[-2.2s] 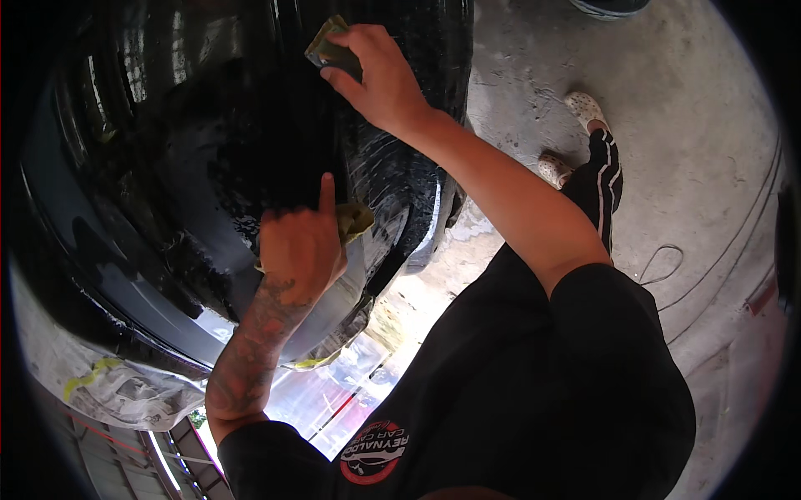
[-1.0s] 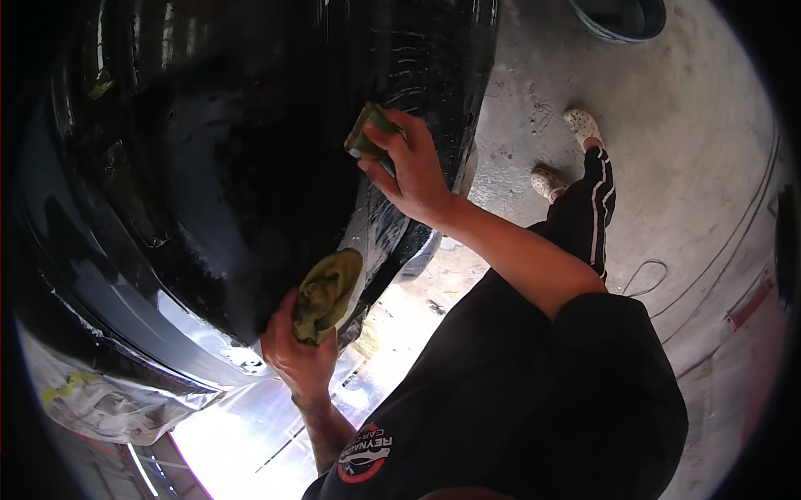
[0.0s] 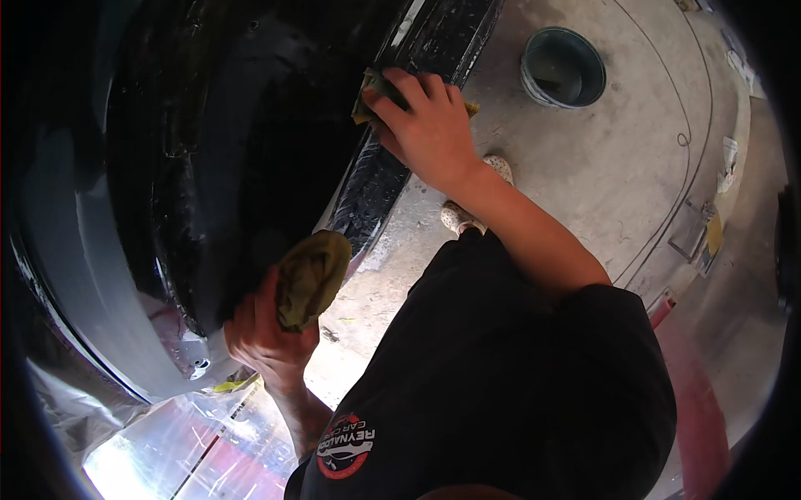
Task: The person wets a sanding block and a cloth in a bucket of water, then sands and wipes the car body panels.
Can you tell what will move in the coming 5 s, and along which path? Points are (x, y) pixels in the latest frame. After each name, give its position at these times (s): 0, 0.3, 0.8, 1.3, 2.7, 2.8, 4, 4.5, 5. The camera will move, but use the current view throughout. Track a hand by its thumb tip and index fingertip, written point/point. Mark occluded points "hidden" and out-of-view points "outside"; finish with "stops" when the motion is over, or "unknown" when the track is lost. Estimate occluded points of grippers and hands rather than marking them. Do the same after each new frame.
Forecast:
green sanding block: (382, 97) (379, 93) (386, 57) (401, 15) (360, 81) (352, 110) (413, 15) (408, 13) (421, 16)
grey and yellow sandpaper sheet: (373, 100) (368, 97) (376, 60) (392, 13) (354, 79) (344, 107) (404, 14) (399, 11) (413, 14)
right hand: (383, 109)/(373, 83) (379, 106)/(372, 76) (380, 82)/(377, 50) (392, 36)/(406, 4) (357, 98)/(368, 63) (344, 135)/(351, 101) (406, 19)/outside (395, 24)/outside (417, 19)/outside

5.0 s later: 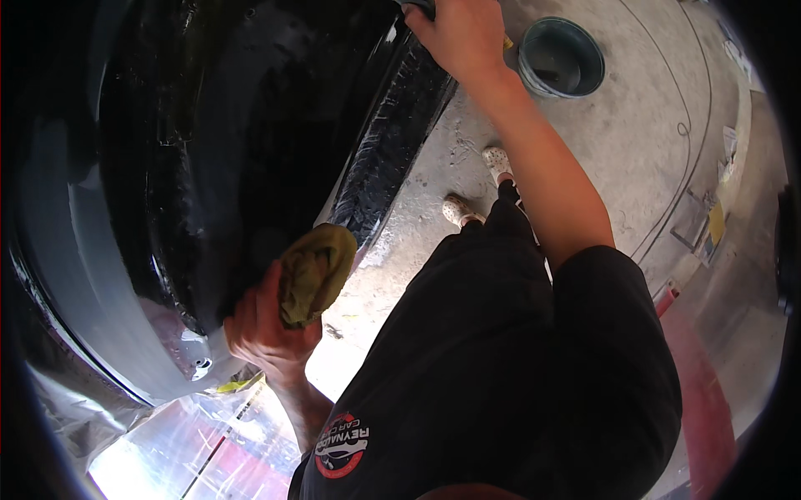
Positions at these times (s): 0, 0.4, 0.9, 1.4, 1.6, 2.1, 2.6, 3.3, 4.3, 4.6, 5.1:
yellow-green cloth: (315, 275) (314, 276) (313, 274) (308, 272) (306, 272) (303, 275) (304, 278) (307, 279) (304, 285) (299, 288) (297, 289)
green sanding block: (419, 6) (379, 80) (393, 34) (398, 1) outside outside outside (362, 108) (421, 22) outside (370, 111)
grey and yellow sandpaper sheet: (411, 4) (368, 85) (381, 37) (389, 1) outside outside outside (353, 112) (416, 18) (427, 10) (363, 109)
left hand: (322, 292)/(275, 259) (320, 289)/(274, 258) (316, 287)/(272, 255) (316, 282)/(270, 258) (312, 282)/(267, 262) (310, 288)/(269, 267) (304, 290)/(269, 271) (314, 293)/(264, 266) (306, 297)/(266, 269) (301, 300)/(261, 273) (301, 304)/(258, 275)
right hand: (415, 9)/outside (376, 103)/(372, 75) (385, 55)/(386, 28) (390, 19)/outside outside outside outside (367, 136)/(363, 108) (405, 38)/(425, 12) outside (355, 128)/(376, 96)

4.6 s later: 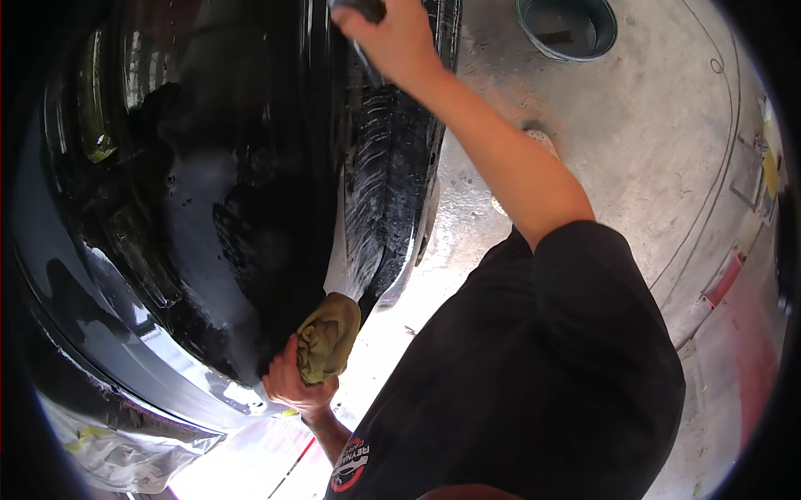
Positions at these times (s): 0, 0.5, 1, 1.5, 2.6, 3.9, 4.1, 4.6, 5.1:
yellow-green cloth: (327, 337) (325, 339) (326, 336) (329, 334) (436, 273) (418, 321) (437, 323) (454, 342) (469, 360)
green sanding block: (362, 9) (352, 162) outside outside (466, 183) (351, 256) (463, 164) (592, 110) outside
grey and yellow sandpaper sheet: (360, 37) (345, 161) outside (364, 14) (451, 236) (412, 292) (436, 299) (456, 319) (475, 336)
left hand: (330, 348)/(292, 331) (330, 351)/(290, 332) (332, 348)/(293, 330) (333, 345)/(296, 329) (431, 263)/(424, 238) (406, 315)/(399, 308) (426, 319)/(419, 314) (448, 341)/(445, 337) (467, 362)/(464, 359)
right hand: (337, 14)/outside (345, 180)/(350, 147) (336, 4)/outside outside (450, 153)/(437, 166) (375, 251)/(343, 235) (475, 166)/(465, 153) (577, 103)/(601, 92) (528, 6)/outside

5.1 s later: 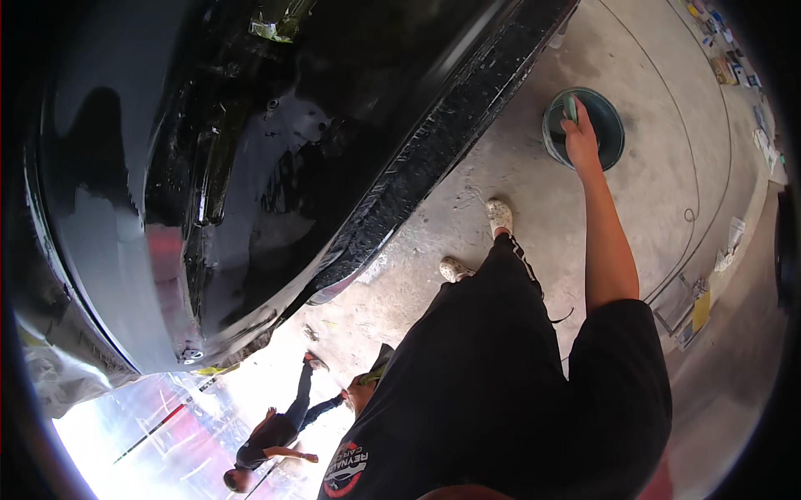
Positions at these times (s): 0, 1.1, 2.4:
yellow-green cloth: (372, 376) (389, 394) (367, 375)
green sanding block: (571, 109) (550, 212) (352, 283)
grey and yellow sandpaper sheet: (383, 356) (392, 373) (369, 346)
left hand: (370, 378)/(367, 374) (381, 393)/(376, 389) (358, 367)/(352, 360)
right hand: (563, 117)/(569, 91) (545, 214)/(548, 201) (368, 288)/(346, 272)

